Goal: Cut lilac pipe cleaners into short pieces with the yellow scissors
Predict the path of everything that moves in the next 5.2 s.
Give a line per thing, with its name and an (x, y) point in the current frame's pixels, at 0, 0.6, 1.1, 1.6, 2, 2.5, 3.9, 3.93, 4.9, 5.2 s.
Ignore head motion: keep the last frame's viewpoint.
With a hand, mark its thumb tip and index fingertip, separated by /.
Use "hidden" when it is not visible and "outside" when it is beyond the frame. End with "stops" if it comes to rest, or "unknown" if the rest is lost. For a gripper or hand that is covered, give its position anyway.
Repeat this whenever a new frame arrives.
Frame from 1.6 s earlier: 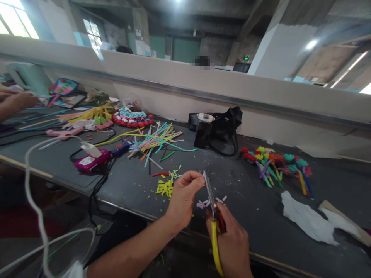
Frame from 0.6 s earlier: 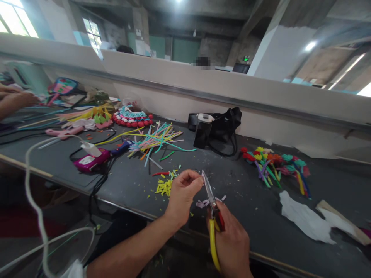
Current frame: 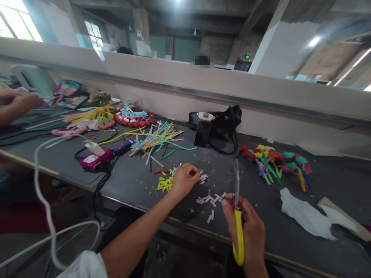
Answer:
yellow and red handled scissors: (237, 210) (272, 217) (246, 210) (234, 199) (233, 199) (233, 200) (233, 207) (231, 208) (214, 216) (214, 216)
short lilac pipe cleaner piece: hidden hidden hidden (216, 196) (216, 196) (215, 199) (213, 182) (210, 179) (204, 173) (204, 173)
left hand: (198, 174)/(199, 177) (199, 196)/(200, 195) (206, 196)/(207, 197) (213, 199)/(214, 200) (215, 200)/(214, 201) (211, 201)/(214, 200) (212, 188)/(212, 189) (210, 186)/(210, 187) (206, 180)/(202, 179) (206, 179)/(202, 179)
right hand: (225, 202)/(226, 198) (255, 207)/(254, 203) (232, 202)/(232, 198) (222, 195)/(225, 186) (223, 197)/(224, 187) (221, 200)/(222, 188) (222, 200)/(224, 193) (220, 201)/(222, 195) (207, 211)/(210, 204) (207, 212)/(210, 205)

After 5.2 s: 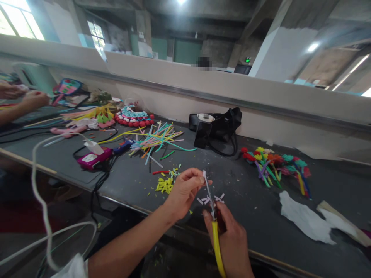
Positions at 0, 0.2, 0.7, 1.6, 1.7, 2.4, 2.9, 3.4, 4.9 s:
yellow and red handled scissors: (214, 218) (214, 218) (214, 219) (243, 214) (243, 214) (240, 216) (217, 218) (211, 218) (212, 219)
short lilac pipe cleaner piece: hidden hidden hidden hidden hidden (218, 200) (205, 176) stops
left hand: (206, 181)/(202, 180) (206, 180)/(202, 180) (206, 181)/(202, 180) (220, 208)/(216, 210) (220, 210)/(216, 211) (216, 210)/(217, 212) (204, 181)/(203, 182) stops
right hand: (207, 214)/(210, 207) (205, 213)/(208, 206) (206, 214)/(207, 210) (226, 204)/(231, 198) (228, 204)/(232, 198) (228, 206)/(229, 199) (211, 212)/(212, 206) (207, 214)/(207, 206) (206, 215)/(205, 210)

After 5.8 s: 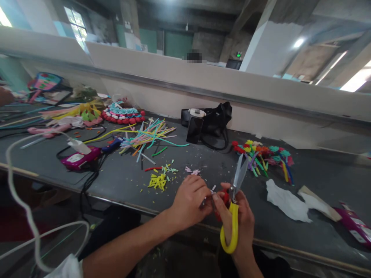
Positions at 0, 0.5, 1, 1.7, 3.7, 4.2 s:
yellow and red handled scissors: (233, 203) (233, 202) (211, 208) (206, 209) hidden (226, 197)
short lilac pipe cleaner piece: hidden (211, 193) (197, 171) (195, 170) hidden hidden
left hand: (209, 196)/(209, 200) (210, 200)/(211, 202) (197, 176)/(196, 177) (196, 176)/(193, 176) (198, 195)/(200, 196) (204, 195)/(206, 196)
right hand: (217, 195)/(223, 187) (218, 197)/(222, 187) (204, 204)/(206, 198) (203, 205)/(202, 199) unknown

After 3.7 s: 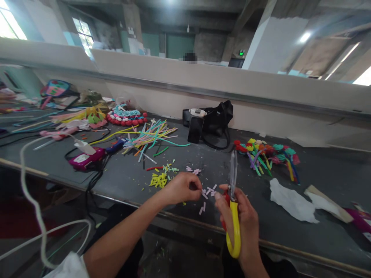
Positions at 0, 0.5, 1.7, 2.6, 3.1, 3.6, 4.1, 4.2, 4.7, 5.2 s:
yellow and red handled scissors: hidden (225, 196) (205, 205) (213, 203) (231, 200) (231, 200) (212, 206) (206, 208) (203, 207) (203, 208)
short lilac pipe cleaner piece: hidden (207, 190) (193, 167) (194, 169) hidden hidden hidden hidden hidden hidden
short lilac pipe cleaner piece: hidden hidden hidden hidden (210, 191) (209, 191) (197, 170) stops
left hand: (198, 194)/(199, 194) (203, 194)/(205, 195) (193, 171)/(192, 173) (195, 173)/(192, 176) (208, 198)/(208, 201) (210, 200)/(209, 200) (196, 177)/(196, 179) (194, 174)/(194, 177) stops

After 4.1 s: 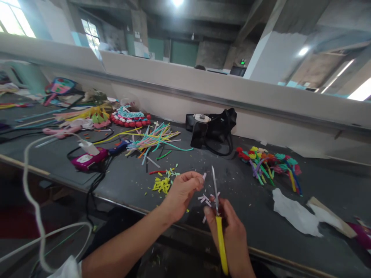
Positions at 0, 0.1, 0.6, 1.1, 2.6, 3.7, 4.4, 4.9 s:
yellow and red handled scissors: (218, 214) (212, 216) (209, 215) (209, 216) (238, 208) (224, 214) (209, 215) (209, 215)
short lilac pipe cleaner piece: hidden hidden hidden hidden (216, 198) (206, 179) (202, 175) (202, 175)
left hand: (203, 184)/(203, 186) (202, 181)/(201, 183) (201, 178)/(201, 181) (202, 180)/(202, 180) (211, 200)/(214, 204) (205, 186)/(205, 188) (202, 181)/(201, 181) (203, 181)/(202, 182)
right hand: (209, 208)/(211, 202) (204, 210)/(207, 204) (203, 210)/(205, 203) (204, 212)/(203, 206) (221, 199)/(226, 193) (212, 206)/(214, 200) (202, 211)/(204, 203) (204, 211)/(204, 204)

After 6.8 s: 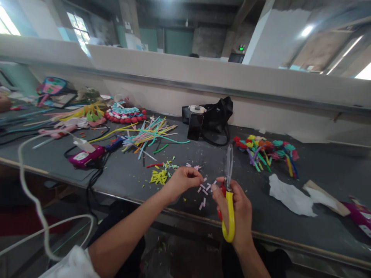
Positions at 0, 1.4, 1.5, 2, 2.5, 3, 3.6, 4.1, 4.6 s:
yellow and red handled scissors: (228, 192) (206, 203) (206, 203) (206, 203) (206, 203) (206, 204) (205, 205) (206, 205) (222, 199)
short lilac pipe cleaner piece: (205, 180) (194, 164) (194, 163) (194, 164) (194, 164) (194, 164) (194, 165) (195, 165) (199, 171)
left hand: (202, 181)/(203, 184) (194, 170)/(192, 170) (194, 170)/(192, 170) (195, 170)/(193, 171) (195, 170)/(193, 171) (195, 170)/(194, 171) (195, 171)/(193, 170) (195, 172)/(194, 171) (200, 175)/(197, 178)
right hand: (216, 186)/(219, 182) (201, 199)/(203, 191) (201, 199)/(203, 192) (202, 199)/(203, 193) (202, 199)/(203, 194) (203, 201)/(201, 196) (203, 202)/(199, 201) (202, 202)/(200, 200) (208, 192)/(213, 186)

